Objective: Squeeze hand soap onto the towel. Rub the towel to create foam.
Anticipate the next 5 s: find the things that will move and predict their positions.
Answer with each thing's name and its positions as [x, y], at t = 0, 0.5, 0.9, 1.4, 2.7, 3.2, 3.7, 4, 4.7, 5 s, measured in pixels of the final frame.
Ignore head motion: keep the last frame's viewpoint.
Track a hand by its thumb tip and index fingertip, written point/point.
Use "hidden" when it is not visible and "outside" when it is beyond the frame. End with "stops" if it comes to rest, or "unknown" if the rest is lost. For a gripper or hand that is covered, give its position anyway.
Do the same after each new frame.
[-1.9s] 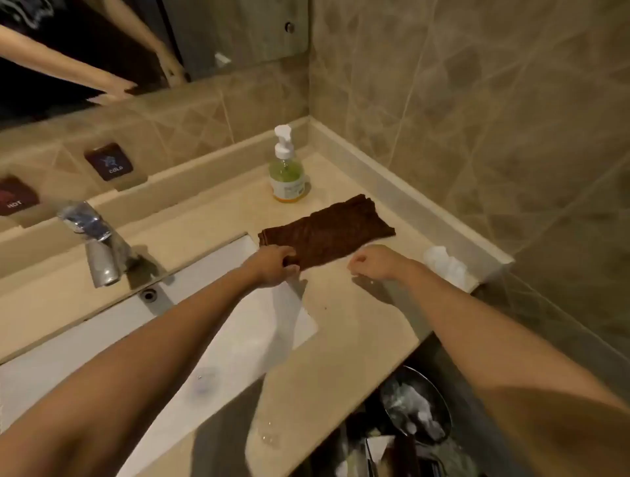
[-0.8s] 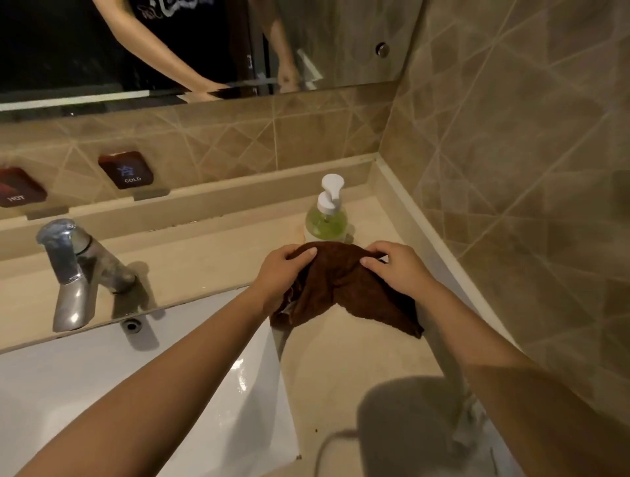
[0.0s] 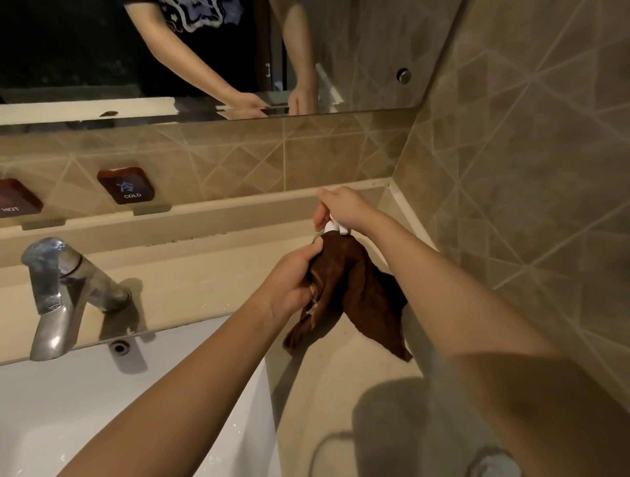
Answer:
brown towel: [349, 285] [350, 286] [351, 285] [350, 290] [223, 374] outside outside outside [51, 450] outside
left hand: [326, 242]/[343, 247] [325, 244]/[341, 245] [324, 250]/[339, 241] [320, 253]/[336, 247] [187, 298]/[211, 301] [79, 364]/[98, 398] [48, 397]/[54, 425] outside/[57, 424] outside/[2, 404] [29, 387]/[80, 416]
right hand: [319, 190]/[314, 225] [324, 191]/[319, 224] [323, 192]/[319, 226] [321, 191]/[317, 224] [273, 315]/[272, 344] [101, 352]/[110, 410] [49, 391]/[43, 458] [87, 338]/[95, 399] [172, 362]/[184, 378] [16, 355]/[18, 427]

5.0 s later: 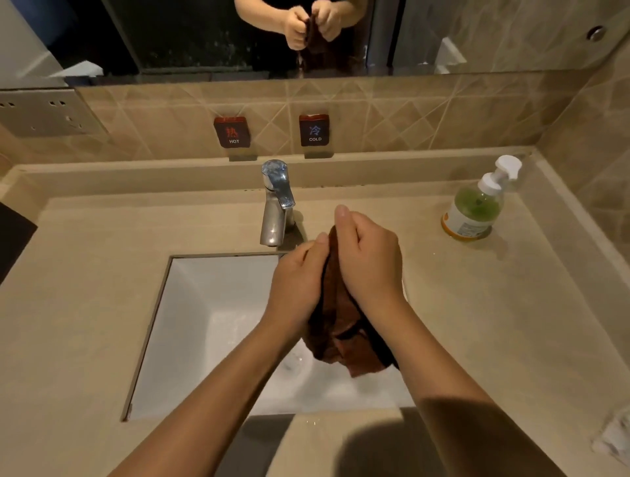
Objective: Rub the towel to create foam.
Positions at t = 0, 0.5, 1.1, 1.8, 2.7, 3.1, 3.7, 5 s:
brown towel: [340, 315] [331, 333] [331, 295] [333, 282] [329, 315] [322, 307] [315, 316] [334, 305]
left hand: [329, 234]/[343, 265] [318, 231]/[339, 264] [323, 231]/[352, 246] [286, 221]/[298, 239] [311, 222]/[338, 252] [307, 223]/[328, 252] [304, 206]/[319, 221] [312, 222]/[334, 238]
right hand: [334, 207]/[341, 249] [324, 237]/[323, 279] [340, 205]/[347, 236] [346, 231]/[360, 261] [328, 201]/[334, 243] [322, 194]/[324, 239] [313, 223]/[319, 268] [336, 229]/[339, 255]

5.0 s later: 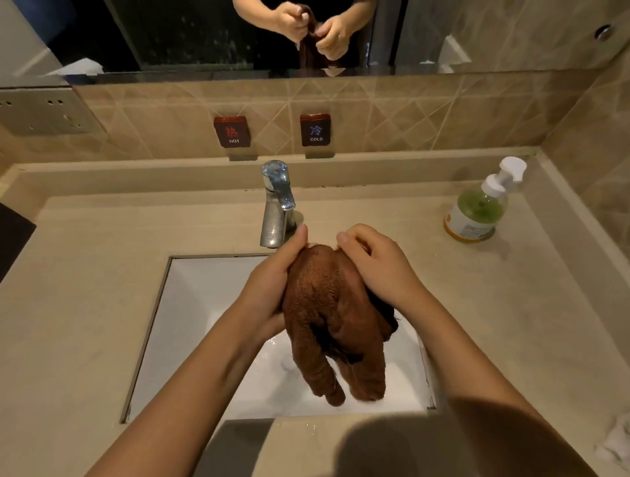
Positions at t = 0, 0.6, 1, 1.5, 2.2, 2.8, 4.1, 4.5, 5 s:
brown towel: [335, 310] [335, 292] [389, 319] [359, 289] [340, 310] [326, 329] [331, 282] [314, 286] [341, 286]
left hand: [313, 226]/[335, 242] [291, 279]/[286, 291] [326, 252]/[341, 248] [314, 235]/[337, 245] [327, 243]/[338, 290] [327, 228]/[346, 257] [270, 216]/[300, 225] [246, 227]/[260, 220] [306, 295]/[304, 292]
right hand: [337, 232]/[340, 259] [356, 257]/[371, 266] [379, 253]/[372, 260] [388, 246]/[403, 263] [351, 199]/[352, 245] [334, 218]/[332, 268] [373, 209]/[390, 248] [359, 301]/[346, 252] [376, 253]/[362, 253]

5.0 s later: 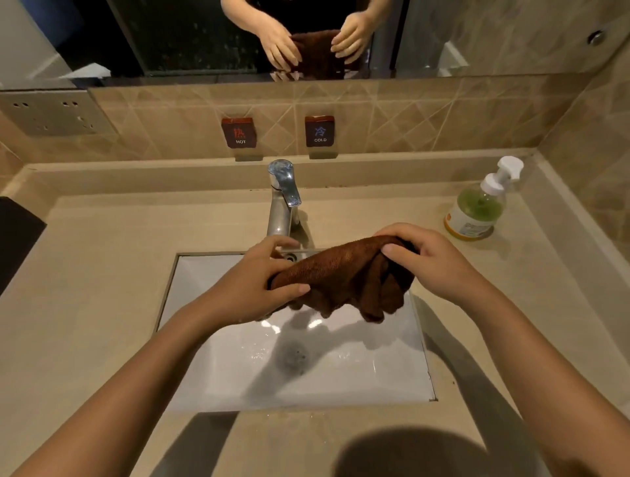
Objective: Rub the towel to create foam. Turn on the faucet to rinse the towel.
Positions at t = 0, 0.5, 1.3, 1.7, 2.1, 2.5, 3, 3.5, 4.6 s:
brown towel: [346, 277] [334, 316] [304, 325] [336, 320] [310, 331] [335, 319] [296, 299] [289, 305] [279, 305]
left hand: [313, 285]/[311, 284] [326, 229]/[346, 256] [309, 229]/[317, 247] [331, 250]/[338, 261] [319, 237]/[326, 256] [325, 250]/[346, 262] [283, 270]/[299, 277] [280, 280]/[291, 278] [278, 255]/[286, 274]
right hand: [380, 246]/[367, 246] [323, 223]/[327, 259] [304, 260]/[307, 297] [342, 221]/[342, 255] [306, 256]/[307, 289] [340, 227]/[345, 262] [318, 282]/[322, 274] [291, 278]/[289, 275] [289, 257]/[284, 275]

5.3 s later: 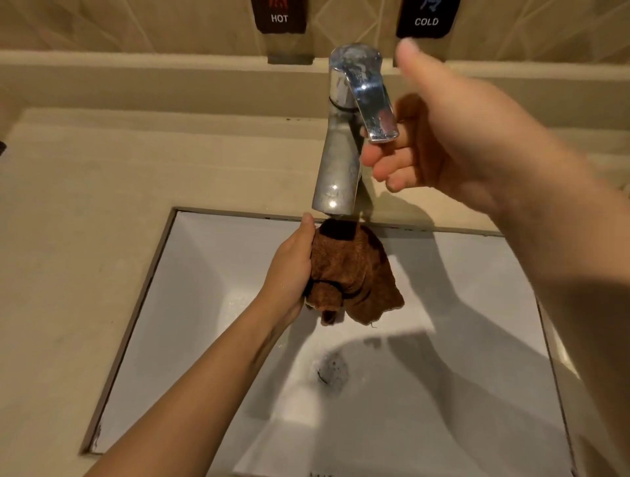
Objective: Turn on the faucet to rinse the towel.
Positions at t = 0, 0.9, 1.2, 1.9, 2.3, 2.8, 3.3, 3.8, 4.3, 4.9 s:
brown towel: [351, 272] [355, 274] [356, 276] [339, 284] [334, 298] [326, 328] [326, 326] [333, 297] [324, 321] [334, 320]
chrome faucet lever: [368, 95] [357, 62] [355, 60] [371, 87] stops
left hand: [310, 210]/[344, 229] [320, 211]/[348, 224] [321, 211]/[347, 224] [313, 227]/[330, 247] [303, 205]/[303, 233] [319, 216]/[338, 239] [337, 238]/[348, 255] [311, 248]/[314, 250] [314, 215]/[339, 232] [340, 242]/[355, 251]
right hand: [397, 48]/[362, 130] [348, 61]/[353, 84] [348, 67]/[350, 79] [343, 255]/[349, 264] [336, 225]/[339, 259] [330, 225]/[317, 249] [339, 218]/[327, 247] [345, 256]/[352, 254] [313, 234]/[311, 248] [346, 218]/[336, 243]

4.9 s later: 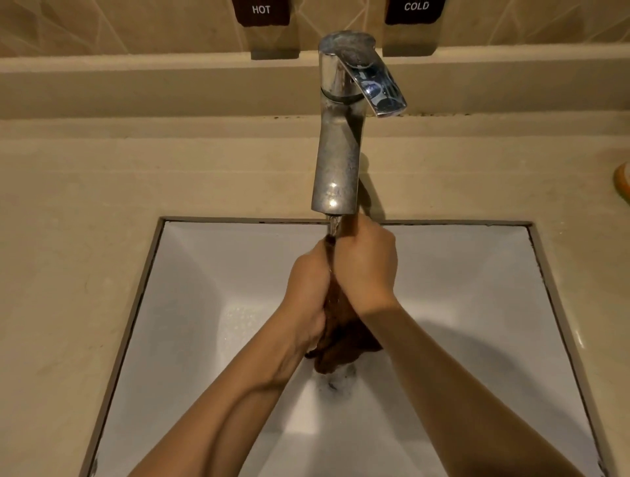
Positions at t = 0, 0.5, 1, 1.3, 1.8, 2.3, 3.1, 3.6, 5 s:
brown towel: [341, 325] [337, 330] [337, 340] [335, 317] [348, 311] [328, 310] [341, 289] [342, 321] [341, 312]
left hand: [341, 242]/[358, 251] [339, 235]/[352, 252] [338, 234]/[353, 250] [340, 228]/[348, 247] [351, 236]/[360, 248] [319, 232]/[344, 253] [329, 277]/[320, 291] [333, 228]/[357, 249] [338, 239]/[353, 255]
right hand: [345, 216]/[337, 244] [339, 219]/[336, 240] [335, 231]/[332, 253] [350, 233]/[343, 268] [373, 218]/[370, 261] [334, 217]/[338, 245] [366, 246]/[354, 242] [338, 221]/[335, 248] [357, 212]/[347, 242]

